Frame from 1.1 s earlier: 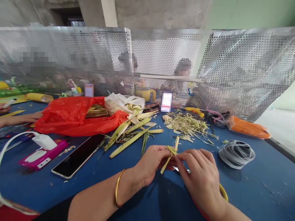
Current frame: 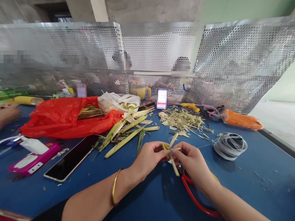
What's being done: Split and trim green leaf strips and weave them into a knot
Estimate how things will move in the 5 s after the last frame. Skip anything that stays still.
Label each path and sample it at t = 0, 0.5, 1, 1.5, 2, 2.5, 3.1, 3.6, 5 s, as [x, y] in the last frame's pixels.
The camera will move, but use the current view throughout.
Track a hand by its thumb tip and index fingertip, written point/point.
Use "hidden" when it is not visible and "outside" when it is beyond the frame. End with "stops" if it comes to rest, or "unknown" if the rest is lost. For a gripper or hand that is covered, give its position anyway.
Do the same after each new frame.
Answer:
woven green leaf knot: [170, 150] [165, 143] [165, 144] [165, 147] [172, 150] [171, 151] [171, 160] [171, 165] [169, 147]
left hand: [176, 151]/[175, 149] [167, 144]/[166, 146] [165, 144]/[165, 146] [171, 149]/[170, 153] [174, 153]/[171, 162] [174, 153]/[172, 150] [171, 157]/[172, 158] [169, 156]/[170, 162] [171, 147]/[169, 151]
right hand: [170, 148]/[174, 154] [177, 149]/[168, 143] [180, 151]/[168, 150] [174, 153]/[170, 155] [173, 149]/[176, 154] [169, 149]/[175, 157] [173, 153]/[173, 156] [171, 154]/[172, 160] [178, 146]/[179, 151]

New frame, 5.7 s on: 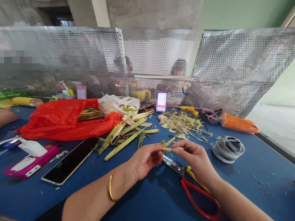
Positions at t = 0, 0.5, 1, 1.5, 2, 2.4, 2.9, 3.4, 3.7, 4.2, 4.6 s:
woven green leaf knot: [166, 147] [170, 151] [169, 152] [168, 152] [170, 155] [169, 156] [171, 162] [173, 165] stops
left hand: [164, 147]/[164, 148] [172, 153]/[174, 155] [173, 152]/[173, 156] [171, 151]/[172, 154] [171, 158]/[172, 158] [169, 159]/[167, 153] [170, 162]/[170, 149] [172, 164]/[175, 170] [175, 170]/[175, 176] [180, 168]/[173, 174] [179, 168]/[175, 176]
right hand: [173, 150]/[173, 149] [173, 149]/[173, 152] [171, 148]/[170, 148] [171, 151]/[171, 156] [172, 153]/[174, 161] [171, 156]/[173, 156] [167, 157]/[169, 161] [172, 157]/[173, 160] [172, 156]/[173, 160] [169, 152]/[171, 158] [172, 149]/[173, 154]

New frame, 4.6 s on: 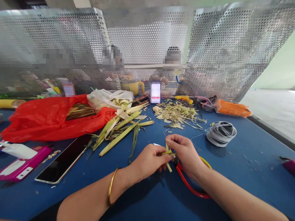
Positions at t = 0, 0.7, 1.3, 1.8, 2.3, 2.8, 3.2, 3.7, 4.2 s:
woven green leaf knot: [168, 153] [165, 146] [161, 139] [164, 142] [158, 137] [160, 138] [164, 146] [169, 153] [166, 140]
left hand: [173, 155]/[170, 163] [170, 148]/[166, 157] [166, 143]/[166, 148] [169, 142]/[167, 152] [163, 136]/[164, 140] [165, 140]/[164, 139] [169, 144]/[166, 149] [175, 147]/[167, 157] [170, 134]/[167, 145]
right hand: [166, 138]/[168, 143] [168, 136]/[171, 143] [160, 156]/[155, 152] [164, 161]/[159, 157] [161, 159]/[159, 155] [164, 147]/[167, 157] [170, 139]/[169, 138] [168, 139]/[171, 144] [172, 120]/[168, 129]

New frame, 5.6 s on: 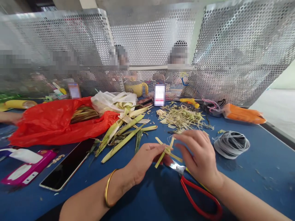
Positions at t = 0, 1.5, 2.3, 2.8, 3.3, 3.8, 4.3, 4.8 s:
woven green leaf knot: [167, 150] [162, 146] [165, 152] [168, 167] [164, 145] [165, 145] [162, 146] [162, 148]
left hand: [169, 146]/[172, 156] [167, 146]/[166, 147] [170, 147]/[166, 159] [173, 160]/[166, 171] [164, 139]/[165, 147] [167, 146]/[166, 148] [168, 150]/[167, 150] [168, 151]/[166, 149]
right hand: [177, 146]/[170, 142] [167, 147]/[169, 160] [171, 139]/[173, 148] [168, 150]/[170, 155] [165, 148]/[164, 151] [165, 150]/[167, 156] [169, 151]/[171, 158] [166, 150]/[165, 153]

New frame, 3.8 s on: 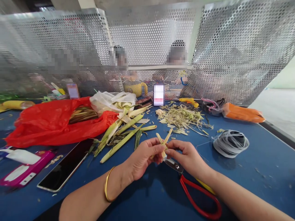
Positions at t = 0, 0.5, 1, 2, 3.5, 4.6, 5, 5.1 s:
woven green leaf knot: [164, 144] [161, 146] [162, 147] [169, 161] [169, 151] [163, 140] [150, 137] [150, 137]
left hand: [166, 145]/[165, 148] [167, 149]/[166, 150] [167, 150]/[166, 148] [171, 161]/[171, 166] [172, 156]/[171, 152] [162, 142]/[164, 140] [147, 130]/[147, 125] [131, 122]/[133, 124]
right hand: [164, 150]/[166, 156] [168, 150]/[170, 157] [165, 149]/[164, 153] [167, 148]/[168, 156] [165, 179]/[158, 174] [160, 165]/[165, 172] [155, 178]/[161, 183] [155, 178]/[161, 183]

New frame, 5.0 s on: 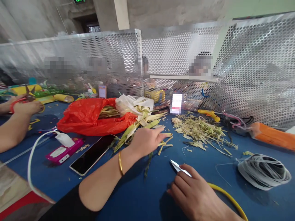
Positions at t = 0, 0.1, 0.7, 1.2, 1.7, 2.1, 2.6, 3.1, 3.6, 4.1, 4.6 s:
wide pale leaf strip: hidden hidden [135, 120] [174, 141] [196, 172] [181, 150] [190, 143] [241, 150] [189, 144] [176, 146] [181, 146]
left hand: [165, 137]/[165, 132] [151, 127]/[151, 128] [132, 121]/[132, 123] [173, 135]/[172, 137] [196, 148]/[190, 154] [172, 127]/[168, 132] [171, 128]/[170, 130] [165, 123]/[176, 130] [196, 148]/[197, 151] [183, 138]/[183, 141] [188, 143]/[186, 146]
right hand: [170, 188]/[176, 196] [170, 188]/[176, 196] [170, 187]/[175, 195] [185, 159]/[182, 158] [189, 177]/[195, 179] [192, 169]/[189, 180] [209, 155]/[210, 167] [216, 152]/[216, 163] [200, 176]/[206, 188] [202, 195]/[197, 184] [220, 202]/[202, 176]

